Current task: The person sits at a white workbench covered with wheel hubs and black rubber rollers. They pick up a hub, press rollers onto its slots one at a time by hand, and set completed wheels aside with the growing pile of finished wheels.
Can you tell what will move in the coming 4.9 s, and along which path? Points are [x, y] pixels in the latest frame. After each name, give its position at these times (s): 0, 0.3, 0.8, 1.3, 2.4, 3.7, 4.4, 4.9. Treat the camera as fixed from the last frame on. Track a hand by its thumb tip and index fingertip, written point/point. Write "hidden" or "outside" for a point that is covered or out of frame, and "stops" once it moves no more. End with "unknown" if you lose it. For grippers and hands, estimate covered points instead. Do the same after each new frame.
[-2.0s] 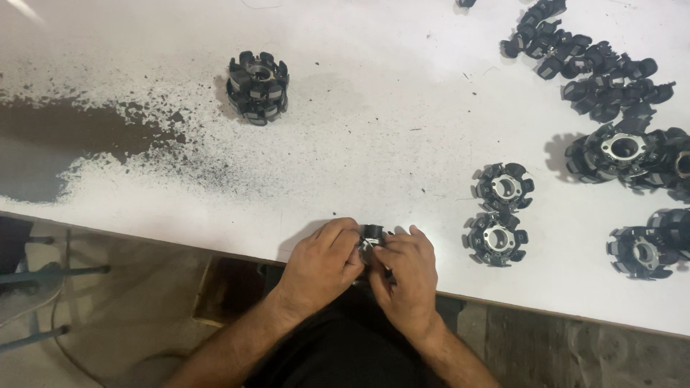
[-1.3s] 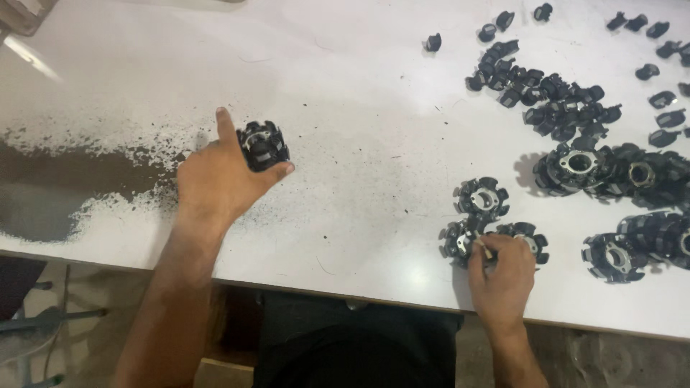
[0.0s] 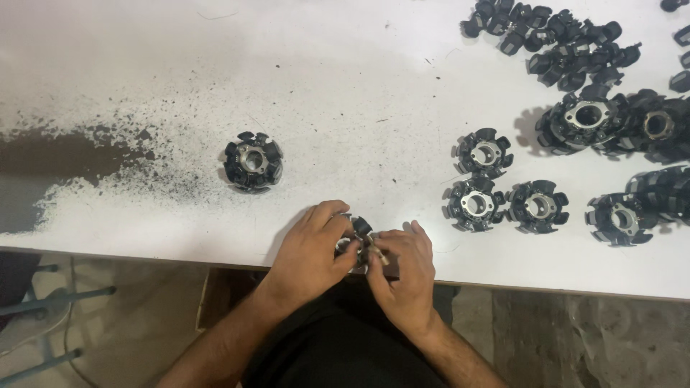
black wheel hub with metal center: [350, 244] [350, 242] [350, 241] [351, 239] [345, 238] [356, 244] [359, 246] [386, 207]
small blade with taped handle: [378, 254] [377, 255] [374, 248] [374, 249] [379, 249] [383, 246] [370, 251] [412, 215]
left hand: [355, 247]/[348, 230] [352, 248]/[345, 232] [350, 242]/[346, 231] [351, 236]/[346, 233] [342, 235]/[332, 226] [347, 236]/[348, 222] [344, 246]/[345, 231] [335, 223]/[314, 183]
right hand: [373, 255]/[379, 243] [372, 255]/[377, 243] [368, 248]/[369, 237] [367, 247]/[369, 237] [373, 245]/[375, 235] [374, 245]/[378, 235] [367, 254]/[367, 243] [402, 209]/[405, 202]

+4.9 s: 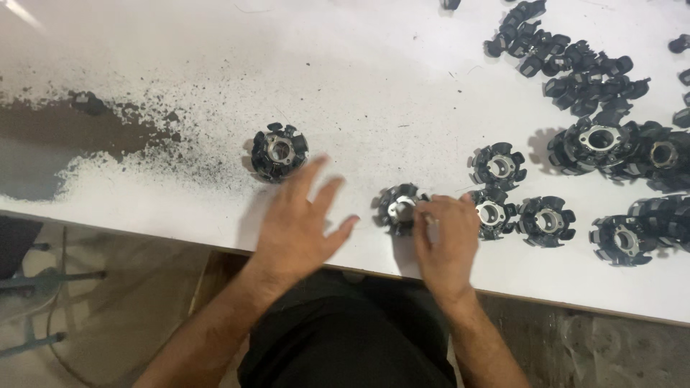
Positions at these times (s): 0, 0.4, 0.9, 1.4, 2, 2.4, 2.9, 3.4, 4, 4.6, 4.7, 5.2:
black wheel hub with metal center: [402, 209] [450, 154] stops
black wheel hub with metal center: [279, 150] [327, 197] [368, 240] [363, 242] [368, 239] [367, 239] [363, 241] [363, 238] [366, 246] [373, 245] [373, 246] [423, 192]
black wheel hub with metal center: [278, 167] [278, 167] [278, 167] [278, 167] [278, 167] [278, 167] [278, 167] [278, 167] [278, 167] [278, 167] [278, 167] [323, 200]
small blade with taped handle: [427, 219] [432, 241] [397, 250] [390, 255] [389, 251] [384, 252] [395, 248] [395, 247] [386, 250] [406, 244] [409, 243] [426, 238]
left hand: [351, 220]/[335, 179] [351, 228]/[330, 159] [369, 244]/[361, 227] [364, 239]/[362, 230] [368, 238]/[362, 235] [365, 239]/[362, 234] [364, 237]/[355, 219] [353, 232]/[358, 219] [359, 236]/[358, 226] [358, 245]/[360, 230] [358, 250]/[360, 236] [343, 227]/[316, 179]
right hand: [417, 213]/[422, 205] [428, 245]/[436, 237] [393, 255]/[400, 244] [380, 254]/[385, 241] [383, 250]/[386, 240] [381, 253]/[383, 242] [387, 247]/[392, 239] [388, 244]/[392, 236] [377, 251]/[380, 239] [378, 255]/[381, 246] [381, 250]/[383, 241] [423, 242]/[432, 237]

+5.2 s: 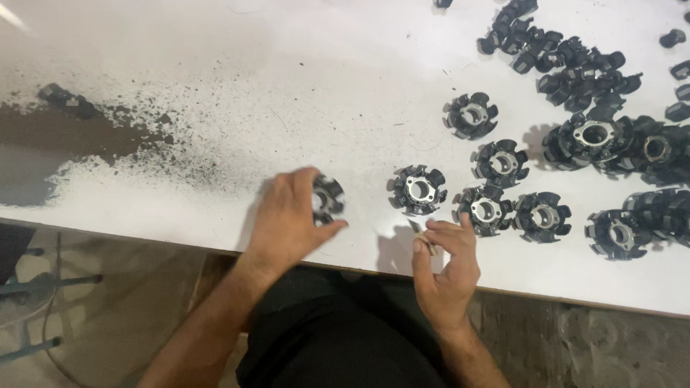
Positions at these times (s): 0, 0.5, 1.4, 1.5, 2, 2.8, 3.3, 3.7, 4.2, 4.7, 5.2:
black wheel hub with metal center: [319, 200] [363, 243] [366, 243] [363, 243] [358, 243] [359, 242] [359, 245] [361, 247] [361, 250] [366, 256] [367, 253]
small blade with taped handle: [423, 236] [395, 245] [395, 246] [392, 257] [382, 260] [383, 259] [394, 252] [392, 249] [390, 252] [384, 264] [385, 266]
left hand: [339, 228]/[311, 179] [374, 263]/[358, 251] [370, 252]/[371, 237] [364, 246]/[362, 227] [360, 247]/[360, 236] [362, 244]/[359, 240] [358, 245]/[349, 229] [359, 238]/[358, 224] [355, 244]/[358, 230] [352, 252]/[356, 236] [353, 252]/[347, 252]
right hand: [420, 240]/[429, 235] [387, 244]/[391, 236] [389, 251]/[394, 241] [385, 257]/[391, 245] [376, 259]/[379, 249] [378, 258]/[379, 250] [386, 250]/[393, 242] [383, 245]/[391, 239] [381, 248]/[387, 242] [374, 264]/[378, 253] [377, 263]/[381, 259]

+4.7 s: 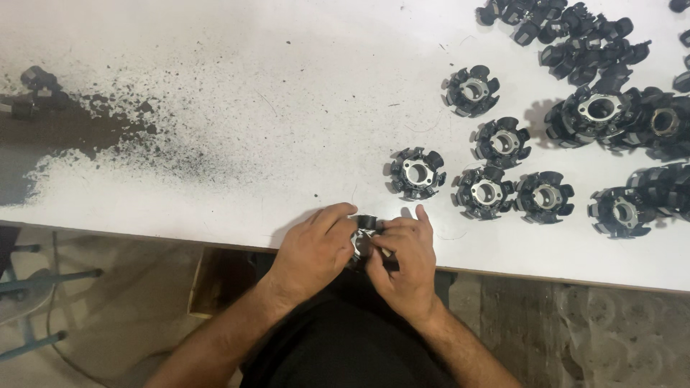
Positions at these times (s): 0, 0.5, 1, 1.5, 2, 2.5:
black wheel hub with metal center: [484, 193] [484, 193] [484, 193] [484, 193] [545, 196] [518, 141]
black wheel hub with metal center: [416, 172] [416, 172] [416, 172] [416, 172] [457, 151] [474, 95]
black wheel hub with metal center: [363, 242] [365, 240] [361, 237] [364, 230] [456, 133] [474, 81]
black wheel hub with metal center: [546, 196] [546, 196] [546, 196] [546, 196] [589, 198] [540, 137]
small blade with taped handle: [383, 250] [383, 252] [373, 251] [417, 229] stops
left hand: [349, 239]/[353, 223] [350, 239]/[344, 240] [346, 238]/[344, 236] [384, 265]/[387, 202] [464, 173]/[479, 105] [483, 117]/[500, 50]
right hand: [372, 250]/[375, 240] [375, 250]/[379, 245] [364, 251]/[364, 243] [464, 223]/[485, 213] [512, 213]/[544, 201] [494, 160]/[528, 146]

